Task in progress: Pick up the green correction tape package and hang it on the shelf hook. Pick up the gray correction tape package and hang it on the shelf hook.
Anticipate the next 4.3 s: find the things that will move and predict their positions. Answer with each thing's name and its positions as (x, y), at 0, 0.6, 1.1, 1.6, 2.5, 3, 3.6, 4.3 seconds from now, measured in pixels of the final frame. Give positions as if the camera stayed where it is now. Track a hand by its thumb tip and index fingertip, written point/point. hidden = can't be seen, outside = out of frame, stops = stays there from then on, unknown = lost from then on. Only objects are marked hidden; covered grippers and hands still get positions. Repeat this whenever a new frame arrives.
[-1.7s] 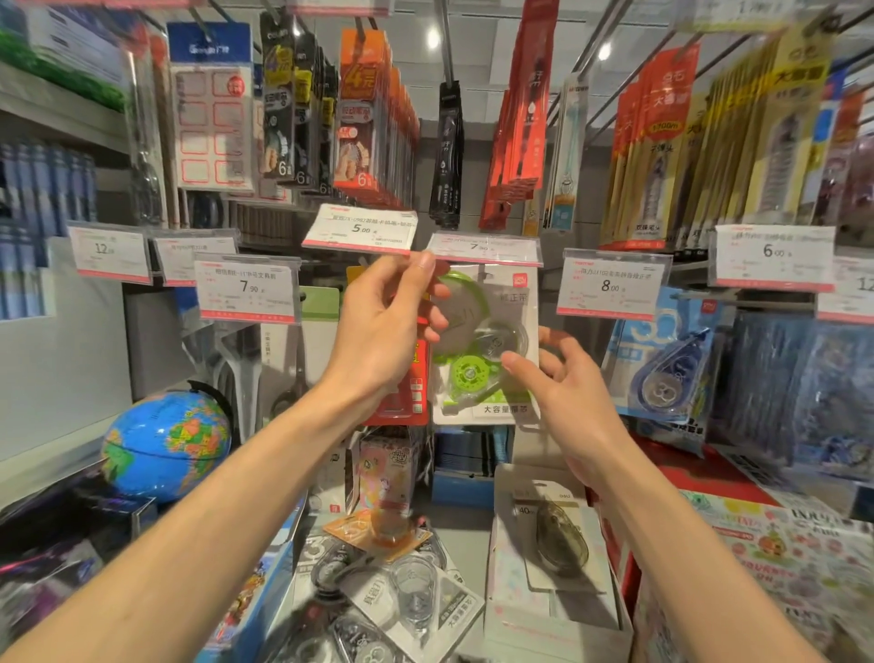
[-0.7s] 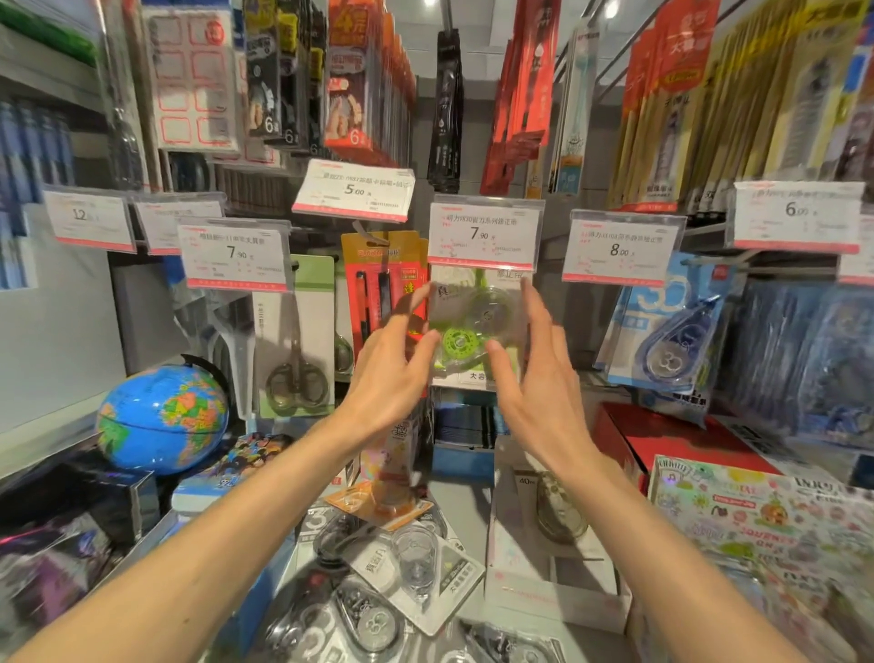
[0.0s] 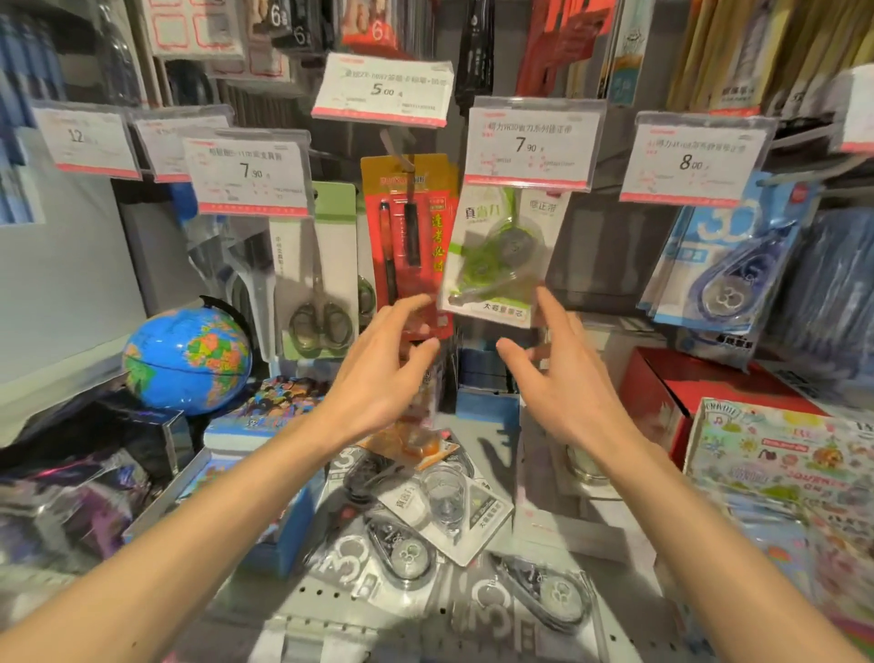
gray correction tape package: (526, 599) (509, 589) (541, 550) (583, 429) (822, 276) (704, 241) (659, 265) (641, 266)
8.00 price tag: (695, 160) (695, 160) (695, 160) (695, 160) (713, 136) (722, 120) (686, 161) (686, 161)
left hand: (434, 337)/(433, 297) (470, 543)/(478, 506) (456, 498)/(468, 497) (505, 410)/(509, 414) (664, 147)/(684, 167) (678, 121)/(698, 130) (625, 226)/(626, 216) (590, 280)/(592, 208)
right hand: (502, 339)/(533, 282) (515, 608)/(533, 575) (553, 555)/(557, 511) (548, 438)/(587, 401) (787, 299)/(794, 261) (696, 252)/(705, 224) (662, 260)/(676, 233) (647, 288)/(656, 251)

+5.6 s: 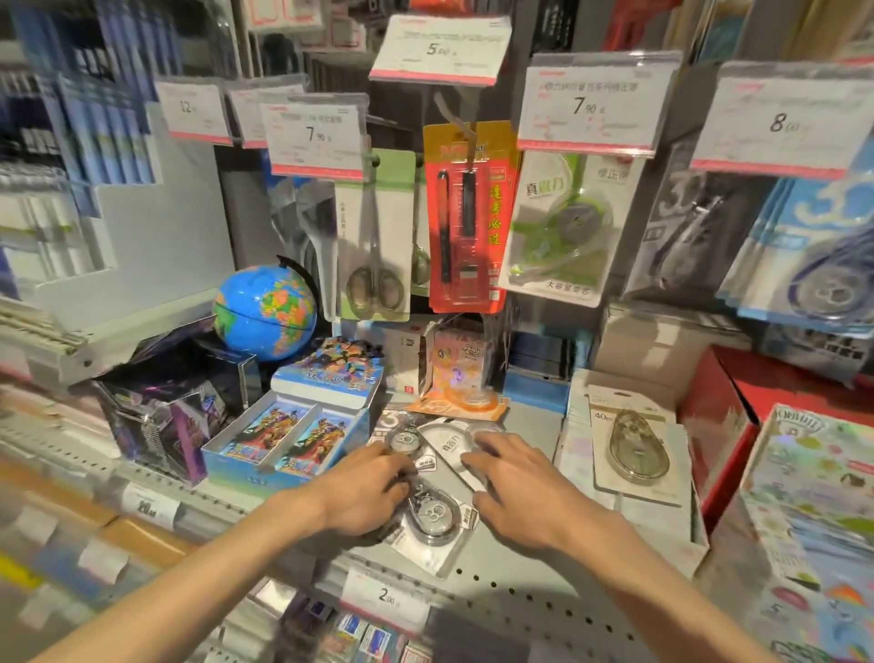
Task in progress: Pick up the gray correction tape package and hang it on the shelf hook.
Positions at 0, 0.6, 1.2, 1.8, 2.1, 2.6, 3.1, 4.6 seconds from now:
gray correction tape package: (429, 514) (430, 491) (456, 421) (826, 319) (855, 278) (756, 228) (720, 246) (688, 256)
8.00 price tag: (788, 120) (788, 120) (788, 120) (788, 120) (804, 102) (834, 74) (776, 114) (776, 114)
left hand: (409, 480)/(416, 465) (392, 437)/(401, 408) (417, 368)/(422, 343) (723, 214)/(698, 196) (715, 130)/(722, 138) (750, 73)/(764, 96) (679, 199)/(693, 193) (465, 335)/(485, 300)
right hand: (472, 488)/(460, 449) (425, 509)/(429, 452) (467, 415)/(485, 365) (831, 335)/(837, 301) (865, 289)/(872, 254) (781, 227)/(797, 194) (747, 235)/(765, 205) (570, 354)/(609, 315)

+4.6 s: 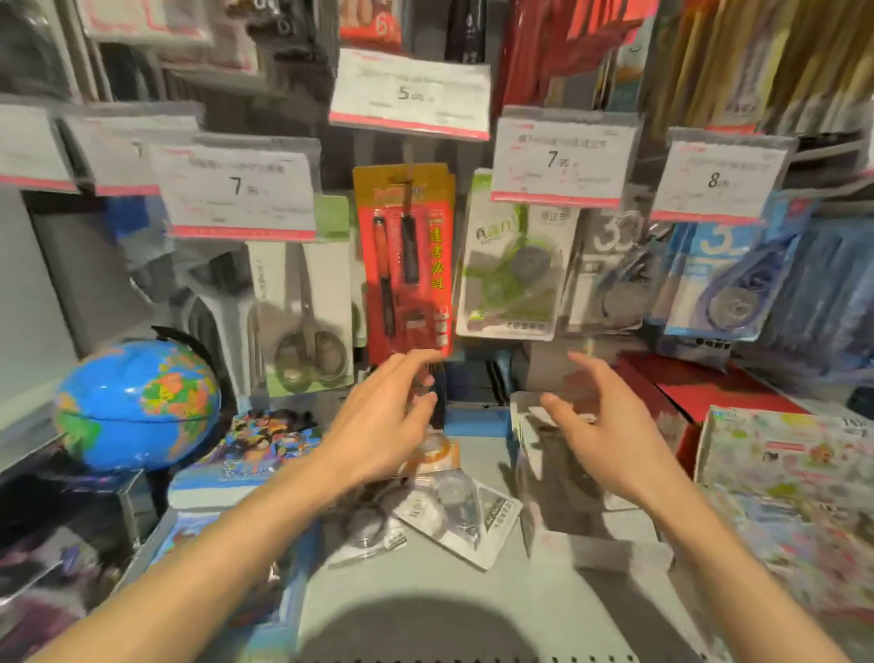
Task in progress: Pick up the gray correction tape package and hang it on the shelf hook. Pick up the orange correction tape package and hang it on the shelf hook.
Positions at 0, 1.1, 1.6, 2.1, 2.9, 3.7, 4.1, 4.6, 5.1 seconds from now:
orange correction tape package: (434, 455) (430, 443) (462, 470) (658, 431) (840, 310) (798, 284) (763, 278) (735, 267) (725, 265)
left hand: (431, 391)/(445, 349) (383, 430)/(384, 426) (407, 437)/(419, 432) (603, 370)/(614, 379) outside outside (775, 299)/(770, 262) (743, 286)/(711, 231) (711, 315)/(685, 263)
right hand: (545, 394)/(566, 347) (440, 467)/(447, 436) (473, 487)/(490, 448) (708, 456)/(722, 416) outside outside (844, 294)/(868, 269) (801, 305)/(808, 257) (781, 326)/(802, 268)

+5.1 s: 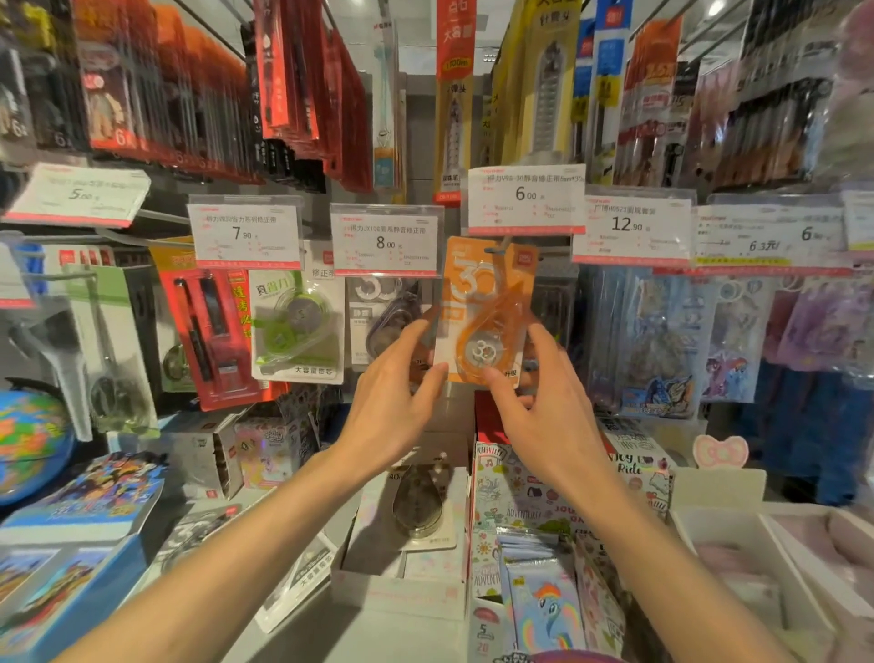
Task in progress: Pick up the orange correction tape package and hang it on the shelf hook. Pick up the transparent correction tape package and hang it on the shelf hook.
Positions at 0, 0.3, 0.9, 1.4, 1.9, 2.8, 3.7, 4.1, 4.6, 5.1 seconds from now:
transparent correction tape on beige card: (421, 502) (421, 502) (421, 502) (414, 502) (408, 496) (243, 478) (280, 341) (275, 321) (280, 330) (273, 327)
7.90 price tag: (244, 232) (244, 232) (244, 232) (244, 232) (244, 232) (244, 232) (222, 208) (224, 208) (234, 224) (234, 224)
left hand: (445, 358)/(430, 312) (412, 380)/(411, 337) (331, 468)/(341, 456) (393, 458)/(395, 440) (387, 447)/(393, 433) (212, 427)/(222, 395) (153, 215)/(168, 245) (152, 218)/(171, 242) (224, 320)/(222, 294) (261, 343)/(252, 280)
right hand: (487, 367)/(526, 313) (467, 394)/(497, 334) (387, 453)/(403, 423) (385, 519)/(436, 491) (386, 516)/(430, 487) (272, 500)/(298, 462) (310, 360)/(325, 327) (303, 337)/(321, 309) (302, 340)/(329, 310) (298, 357)/(318, 299)

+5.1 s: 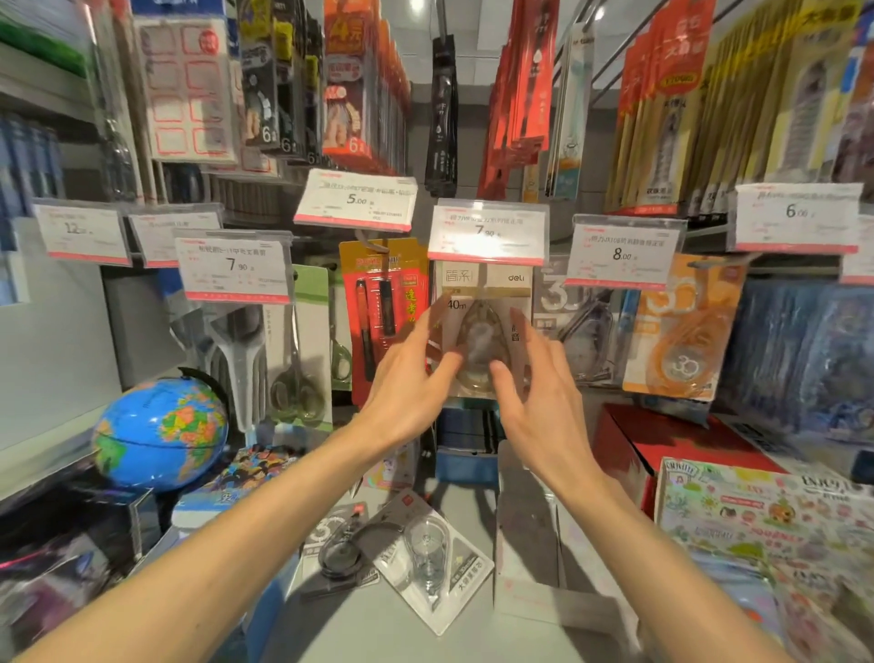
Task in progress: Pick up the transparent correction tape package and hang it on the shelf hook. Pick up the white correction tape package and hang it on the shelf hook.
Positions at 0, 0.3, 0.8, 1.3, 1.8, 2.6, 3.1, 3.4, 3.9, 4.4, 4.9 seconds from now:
transparent correction tape on beige card: (481, 332) (476, 329) (476, 314) stops
white correction tape package: (427, 558) (427, 558) (410, 560) (409, 552) (419, 520) (718, 438) (702, 371) (641, 340) (614, 344) (617, 346) (605, 341)
8.00 price tag: (624, 252) (624, 252) (624, 252) (624, 252) (624, 252) (624, 252) (645, 231) (644, 231) (633, 251) (615, 253) (615, 253)
left hand: (462, 347)/(452, 284) (455, 358)/(444, 297) (349, 521)/(353, 489) (357, 558)/(362, 522) (389, 484)/(388, 473) (595, 337)/(583, 320) (606, 282)/(609, 241) (602, 287)/(601, 241) (574, 305)/(584, 263) (592, 336)/(568, 283) (571, 371)/(560, 316)
right hand: (497, 363)/(517, 306) (487, 380)/(499, 347) (411, 518)/(426, 480) (393, 557)/(418, 508) (415, 512)/(451, 467) (715, 431)/(706, 374) (695, 358)/(698, 320) (642, 323)/(647, 295) (615, 326)/(621, 278) (624, 324)/(657, 268) (628, 359)/(640, 303)

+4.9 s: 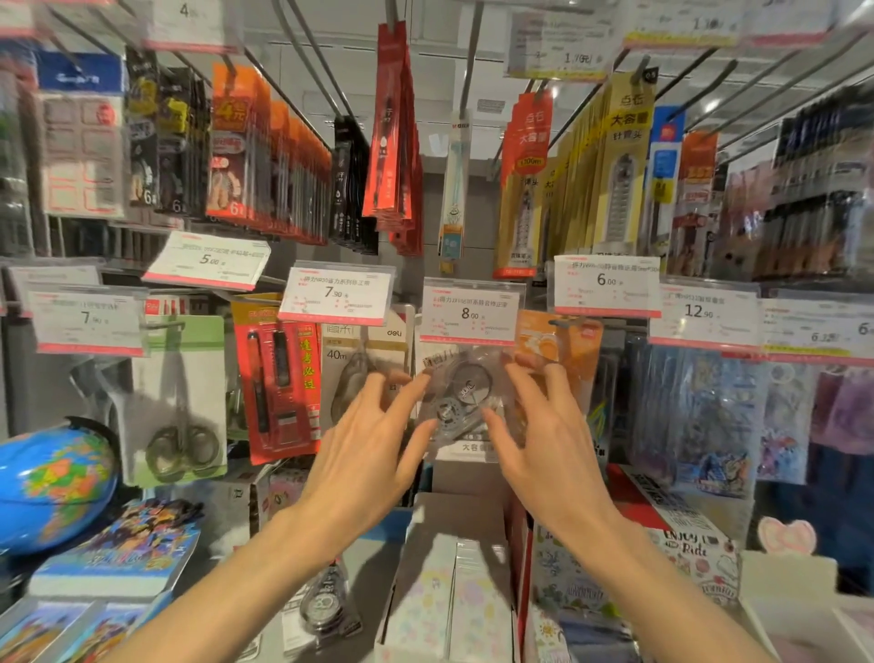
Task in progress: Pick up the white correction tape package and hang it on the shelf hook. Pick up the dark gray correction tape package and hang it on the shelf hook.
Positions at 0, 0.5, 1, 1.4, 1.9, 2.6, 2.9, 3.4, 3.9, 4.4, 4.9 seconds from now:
dark gray correction tape package: (321, 607) (321, 607) (321, 607) (321, 607) (236, 618) (247, 602) (260, 569) (297, 572) (434, 552) (535, 484) (547, 431)
left hand: (434, 423)/(428, 369) (418, 427)/(432, 370) (369, 459)/(391, 405) (250, 535)/(263, 499) (216, 641)/(222, 590) (227, 620)/(252, 552) (234, 597)/(256, 529) (249, 556)/(262, 521) (393, 531)/(395, 496) (485, 454)/(483, 424) (433, 359)/(432, 329)
right hand: (489, 412)/(501, 357) (481, 428)/(489, 389) (467, 448)/(478, 388) (374, 539)/(384, 491) (269, 598)/(252, 605) (265, 590)/(272, 574) (265, 574)/(294, 540) (302, 587)/(330, 539) (462, 572)/(465, 518) (521, 542)/(569, 435) (537, 489)/(575, 388)

